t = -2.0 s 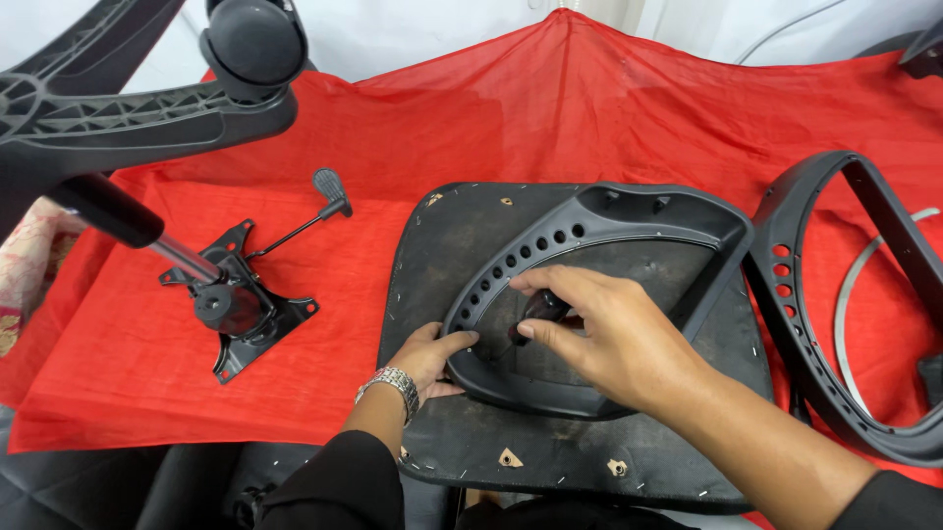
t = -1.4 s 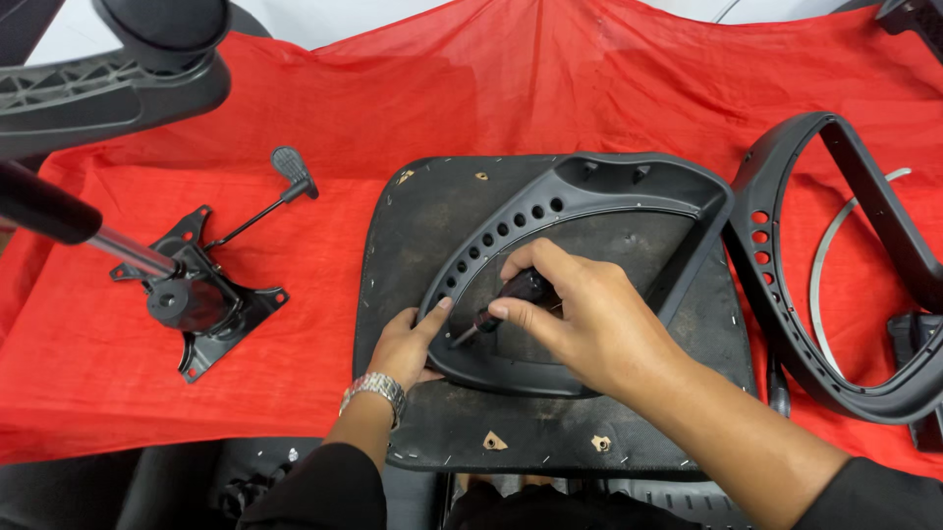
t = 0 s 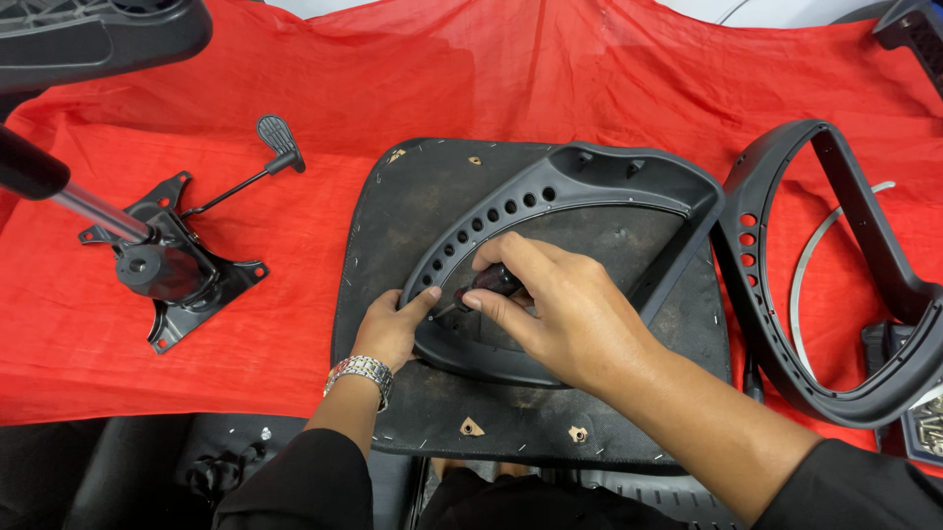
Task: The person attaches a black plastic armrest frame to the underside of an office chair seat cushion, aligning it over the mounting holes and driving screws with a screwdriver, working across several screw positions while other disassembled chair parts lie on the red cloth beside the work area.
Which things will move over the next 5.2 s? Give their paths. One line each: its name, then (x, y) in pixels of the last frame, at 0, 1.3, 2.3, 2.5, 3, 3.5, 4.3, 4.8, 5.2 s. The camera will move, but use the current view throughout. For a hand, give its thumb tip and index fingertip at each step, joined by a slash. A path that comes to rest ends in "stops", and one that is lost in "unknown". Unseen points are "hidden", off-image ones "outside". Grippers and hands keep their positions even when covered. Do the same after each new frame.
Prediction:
black-handled screwdriver: (491, 284) hidden hidden hidden hidden (441, 303) (420, 304) (429, 302) (436, 301)
left hand: (435, 288)/(425, 303) (422, 291)/(418, 297) (419, 288)/(423, 294) (424, 292)/(410, 292) (431, 288)/(418, 291) (401, 264)/(432, 290) (405, 269)/(432, 294) (413, 275)/(436, 299) (413, 277)/(431, 302)
right hand: (470, 307)/(485, 271) (421, 304)/(412, 292) (376, 309)/(394, 273) (405, 280)/(434, 271) (415, 291)/(404, 245) (441, 306)/(468, 288) (416, 308)/(431, 288) (406, 331)/(407, 281) (440, 318)/(412, 267)

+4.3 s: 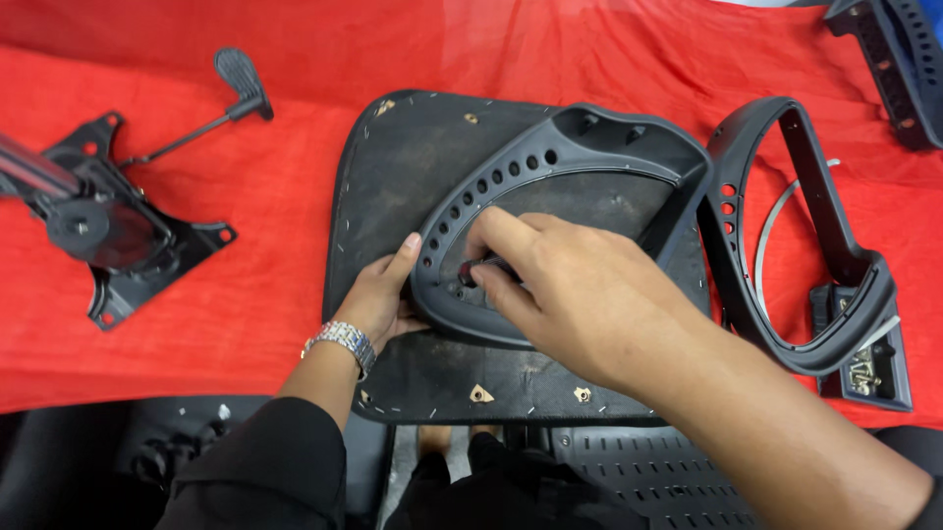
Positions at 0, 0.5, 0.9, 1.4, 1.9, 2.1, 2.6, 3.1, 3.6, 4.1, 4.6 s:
black-handled screwdriver: (479, 271) (490, 269) (499, 267) (489, 268) (479, 268) (478, 268) (475, 266) (467, 281) (496, 257) (479, 266) (483, 259)
left hand: (414, 234)/(432, 261) (420, 240)/(435, 266) (422, 243)/(430, 270) (420, 245)/(431, 275) (417, 242)/(433, 275) (420, 243)/(431, 277) (418, 241)/(428, 275) (423, 241)/(428, 269) (441, 284)/(464, 250) (459, 321)/(445, 288) (455, 304)/(448, 292)
right hand: (477, 274)/(488, 254) (472, 300)/(471, 245) (504, 286)/(471, 230) (485, 284)/(509, 269) (476, 293)/(455, 239) (480, 256)/(493, 236) (464, 302)/(457, 227) (481, 314)/(413, 278) (490, 270)/(476, 201) (490, 277)/(487, 237) (487, 266)/(500, 230)

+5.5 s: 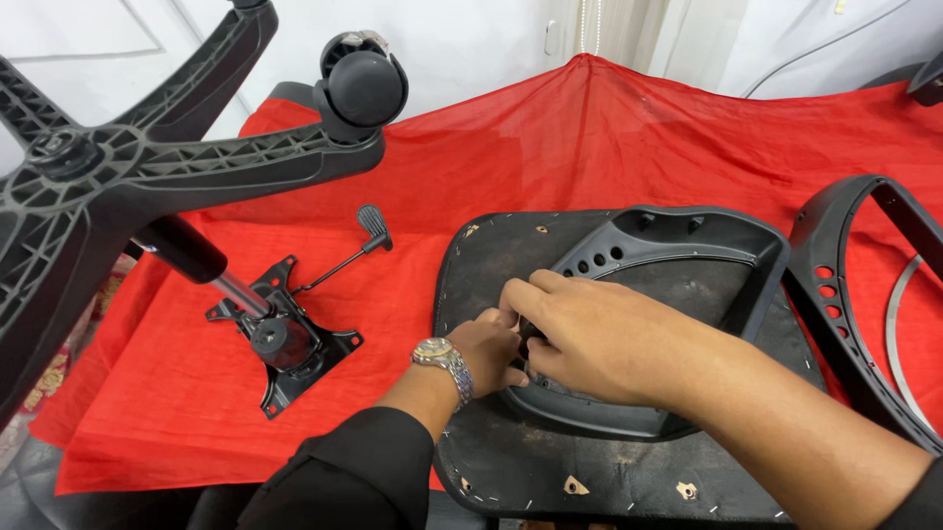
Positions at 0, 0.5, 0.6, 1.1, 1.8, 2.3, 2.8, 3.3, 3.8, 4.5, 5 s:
black-handled screwdriver: (528, 334) (524, 345) (524, 341) (523, 324) (524, 328) (533, 330) (548, 320) (544, 326) (589, 321) (741, 299) (672, 326)
left hand: (523, 386)/(526, 360) (519, 378)/(512, 349) (521, 381)/(520, 357) (519, 380)/(527, 359) (515, 382)/(523, 369) (522, 389)/(519, 360) (514, 354)/(523, 318) (508, 378)/(537, 352) (510, 376)/(519, 380) (533, 375)/(539, 366) (543, 371)/(540, 355)
right hand: (534, 351)/(510, 320) (501, 365)/(495, 324) (511, 329)/(525, 300) (523, 333)/(543, 318) (522, 344)/(523, 311) (531, 348)/(530, 316) (537, 337)/(540, 310) (539, 343)/(554, 324) (573, 337)/(581, 304) (730, 312)/(747, 288) (639, 381)/(646, 349)

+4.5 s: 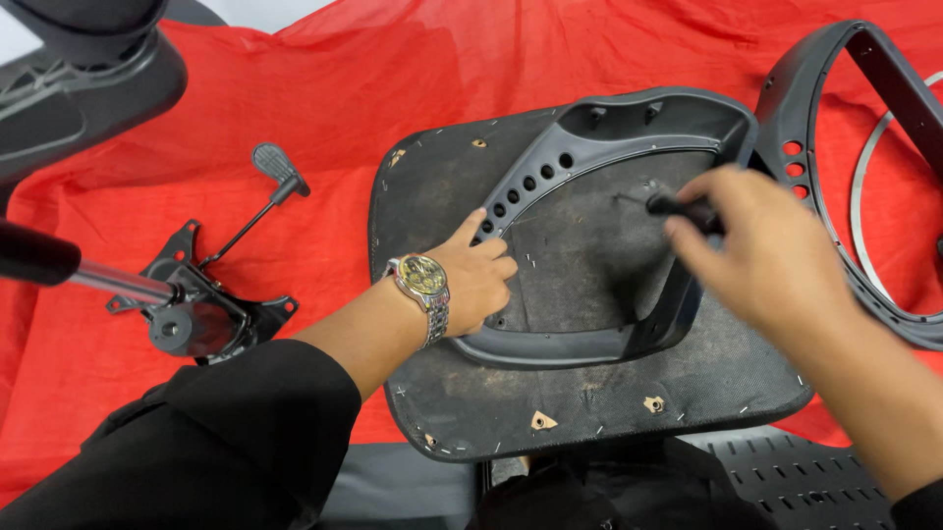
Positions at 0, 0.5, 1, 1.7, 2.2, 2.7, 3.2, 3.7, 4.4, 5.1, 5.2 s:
black plastic armrest frame: (579, 153) (575, 152) (561, 147) (561, 147) (561, 153) (568, 156) (562, 136) (483, 267) (459, 284) (466, 283) (477, 289)
black-handled screwdriver: (681, 209) (613, 245) (599, 249) (599, 249) (599, 249) (599, 249) (599, 249) (599, 249) (605, 245) (644, 258) (644, 254)
small silver screw: hidden hidden (473, 302) (512, 285) (515, 270) (518, 256) stops
left hand: (472, 317)/(478, 307) (481, 313)/(477, 296) (444, 262)/(430, 237) (428, 254)/(437, 267) (444, 251)/(442, 265) (474, 247)/(441, 242) (481, 248)/(454, 249) (473, 280)/(434, 272) (571, 350)/(545, 297) (574, 325)/(570, 306) (608, 336)/(602, 310)
right hand: (668, 225)/(688, 194) (582, 308)/(589, 272) (482, 306)/(486, 299) (521, 293)/(524, 279) (493, 293)/(492, 272) (568, 229)/(581, 217) (681, 271)/(684, 271) (663, 165)/(654, 124) (597, 289)/(610, 242) (643, 227)/(665, 213) (643, 227)/(666, 214)

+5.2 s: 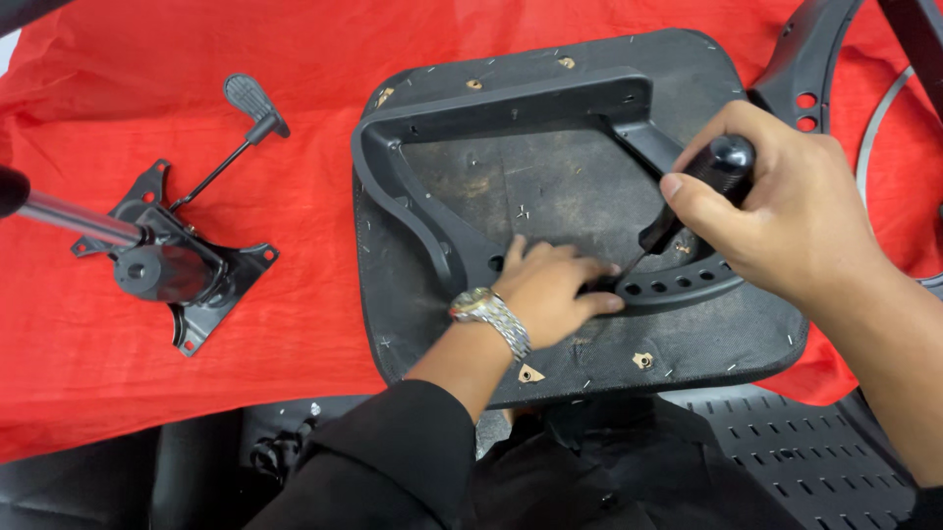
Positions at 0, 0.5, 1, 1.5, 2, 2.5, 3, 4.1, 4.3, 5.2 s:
black-handled screwdriver: (681, 209) (678, 203) (657, 204) (658, 216) (645, 224) (654, 226) (651, 221) (647, 221) (647, 216) (659, 217)
left hand: (615, 305)/(608, 278) (637, 308)/(615, 276) (636, 306)/(617, 278) (641, 310)/(617, 287) (645, 310)/(616, 286) stops
right hand: (669, 185)/(694, 172) (658, 177)/(689, 168) (656, 211)/(657, 181) (630, 168)/(648, 147) (634, 177)/(648, 153) (653, 183)/(672, 156) (662, 202)/(654, 160) (645, 198)/(647, 153) (621, 178)/(657, 142) (656, 183)/(678, 147)

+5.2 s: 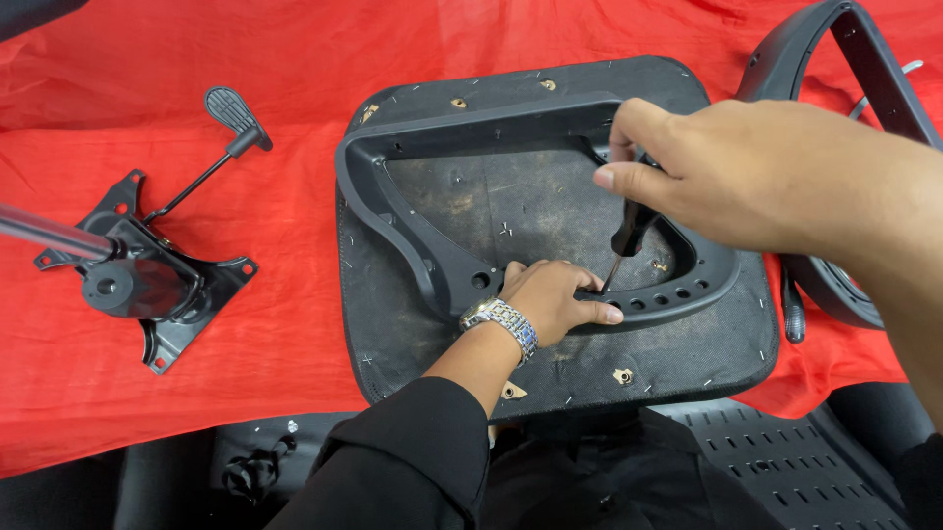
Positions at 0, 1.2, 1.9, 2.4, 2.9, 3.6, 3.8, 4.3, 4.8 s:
black plastic armrest frame: (464, 271) (463, 273) (467, 272) (489, 278) (489, 278) (500, 281) (498, 301) (489, 323) (478, 317)
black-handled screwdriver: (632, 228) (635, 229) (648, 210) (674, 175) (660, 202) (671, 189) (643, 176) (573, 224) (539, 234)
small silver screw: (603, 291) (603, 292) (597, 282) (590, 292) (497, 227) stops
left hand: (625, 324)/(597, 298) (625, 323)/(597, 295) (603, 294)/(593, 295) (590, 290)/(588, 299) (488, 230)/(490, 231) (498, 334)/(472, 277) (506, 308)/(472, 287) (490, 306)/(488, 293) (458, 296)/(492, 289)
right hand: (630, 195)/(651, 161) (600, 203)/(617, 148) (656, 171)/(645, 141) (694, 151)/(691, 125) (683, 223)/(661, 192) (674, 208)/(680, 163) (648, 201)/(657, 156) (570, 229)/(584, 187) (537, 249)/(539, 193)

